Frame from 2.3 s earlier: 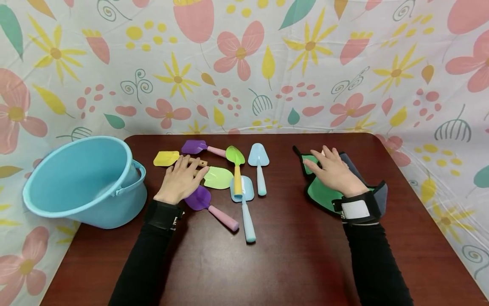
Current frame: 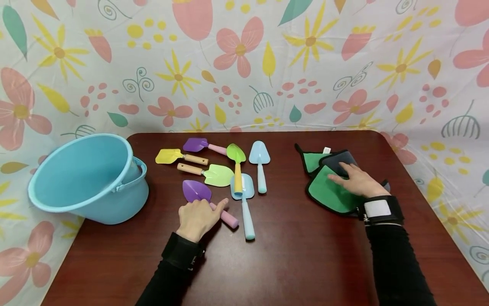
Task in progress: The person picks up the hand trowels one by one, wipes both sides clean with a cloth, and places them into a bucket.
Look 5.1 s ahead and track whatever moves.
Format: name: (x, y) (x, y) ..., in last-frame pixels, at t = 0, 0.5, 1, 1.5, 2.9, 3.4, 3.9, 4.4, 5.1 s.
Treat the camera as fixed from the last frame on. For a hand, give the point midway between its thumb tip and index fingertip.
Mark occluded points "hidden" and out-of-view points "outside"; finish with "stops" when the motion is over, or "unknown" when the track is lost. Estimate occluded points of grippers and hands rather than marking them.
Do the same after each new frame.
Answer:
purple pointed trowel with pink handle: (211, 203) (211, 203) (208, 201) (206, 189) (231, 152) (237, 152) (239, 155) (244, 156) (250, 153)
green and gray cloth: (341, 184) (339, 182) (339, 182) (341, 176) (261, 139) (256, 141) (248, 147) (250, 145) (279, 133)
left hand: (225, 212) (221, 214) (214, 211) (210, 200) (231, 162) (237, 161) (240, 162) (247, 163) (253, 163)
right hand: (342, 170) (336, 180) (342, 179) (353, 168) (286, 138) (277, 140) (266, 147) (265, 144) (306, 132)

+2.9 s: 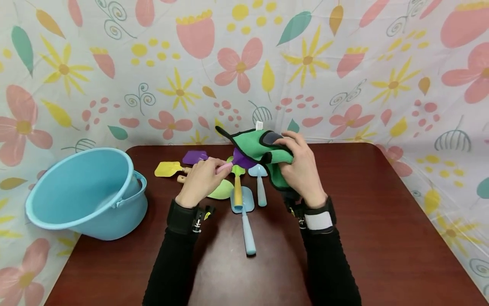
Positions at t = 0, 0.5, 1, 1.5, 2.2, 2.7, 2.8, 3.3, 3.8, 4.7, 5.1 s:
purple pointed trowel with pink handle: (232, 164) (238, 164) (240, 167) (245, 168) (251, 166) (250, 165) (250, 165) (243, 170) (244, 167) (252, 163) (252, 164)
green and gray cloth: (269, 157) (263, 159) (257, 162) (258, 161) (288, 151) (277, 155) (270, 156) (258, 162) (252, 161) (293, 148) (277, 153)
left hand: (232, 174) (238, 173) (241, 174) (247, 175) (253, 175) (253, 173) (252, 173) (247, 175) (246, 174) (255, 170) (255, 169)
right hand: (286, 151) (277, 153) (266, 159) (265, 156) (305, 144) (293, 147) (286, 150) (266, 161) (261, 158) (307, 142) (294, 146)

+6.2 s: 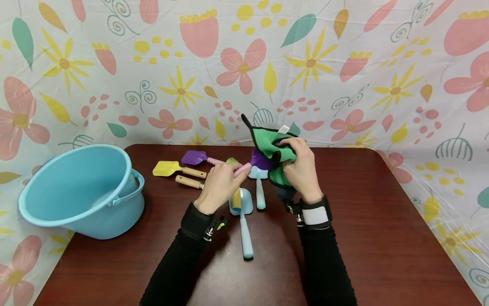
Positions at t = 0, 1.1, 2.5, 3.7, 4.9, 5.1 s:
green and gray cloth: (277, 153) (279, 161) (309, 145) (276, 151) (305, 145) (298, 146)
right hand: (291, 150) (295, 138) (328, 136) (307, 143) (325, 135) (316, 132)

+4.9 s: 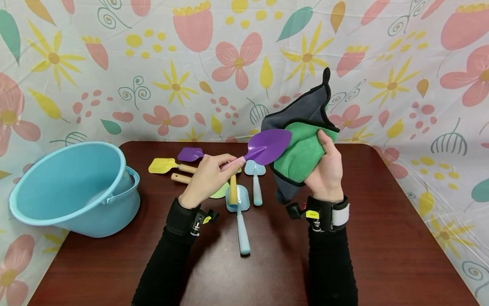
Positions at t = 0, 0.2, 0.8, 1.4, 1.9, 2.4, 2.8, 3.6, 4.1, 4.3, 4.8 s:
purple pointed trowel with pink handle: (248, 156) (247, 155) (250, 156) (249, 162) (243, 160) (238, 159) (230, 157) (167, 149) (94, 152) (67, 158) (44, 176)
green and gray cloth: (302, 141) (294, 143) (275, 146) (280, 144) (287, 145) (290, 144) (296, 145) (328, 149) (346, 155) (348, 161) (348, 169)
left hand: (250, 165) (249, 164) (250, 167) (247, 172) (245, 169) (240, 168) (232, 166) (163, 159) (94, 161) (63, 164) (40, 181)
right hand: (322, 131) (312, 128) (298, 136) (303, 137) (303, 136) (307, 136) (315, 135) (340, 133) (355, 139) (358, 143) (358, 149)

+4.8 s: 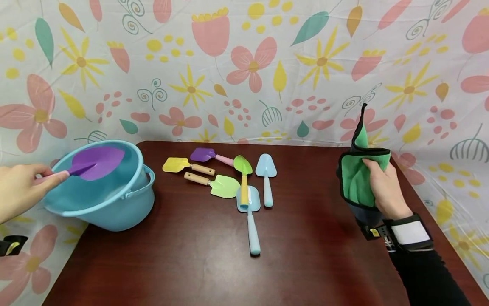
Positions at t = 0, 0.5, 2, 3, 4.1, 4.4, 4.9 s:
purple pointed trowel with pink handle: (71, 172) (83, 188) (101, 200) stops
green and gray cloth: (361, 174) (362, 186) (342, 205) (349, 204) (365, 187) (364, 180) (345, 167)
left hand: (67, 176) (79, 194) (106, 200) (112, 183) (212, 177) (236, 197) (261, 230)
right hand: (372, 154) (373, 171) (350, 188) (358, 186) (378, 173) (378, 167) (360, 155)

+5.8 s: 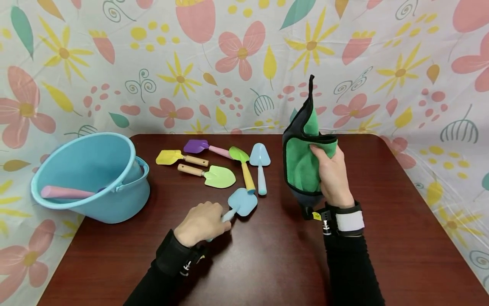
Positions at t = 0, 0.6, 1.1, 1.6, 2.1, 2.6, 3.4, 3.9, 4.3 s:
green and gray cloth: (305, 154) (280, 151) (267, 147) (253, 132) (265, 132) (276, 143) (282, 139) (259, 150) (260, 151)
light blue square-bladed trowel: (230, 214) (235, 186) (244, 159) (239, 150) (249, 149) (255, 147) (254, 142) (246, 145) (247, 147)
left hand: (229, 227) (234, 195) (244, 168) (249, 153) (256, 152) (257, 153) (255, 151) (253, 148) (254, 155)
right hand: (319, 140) (291, 135) (276, 131) (257, 142) (274, 128) (288, 129) (304, 120) (270, 135) (270, 135)

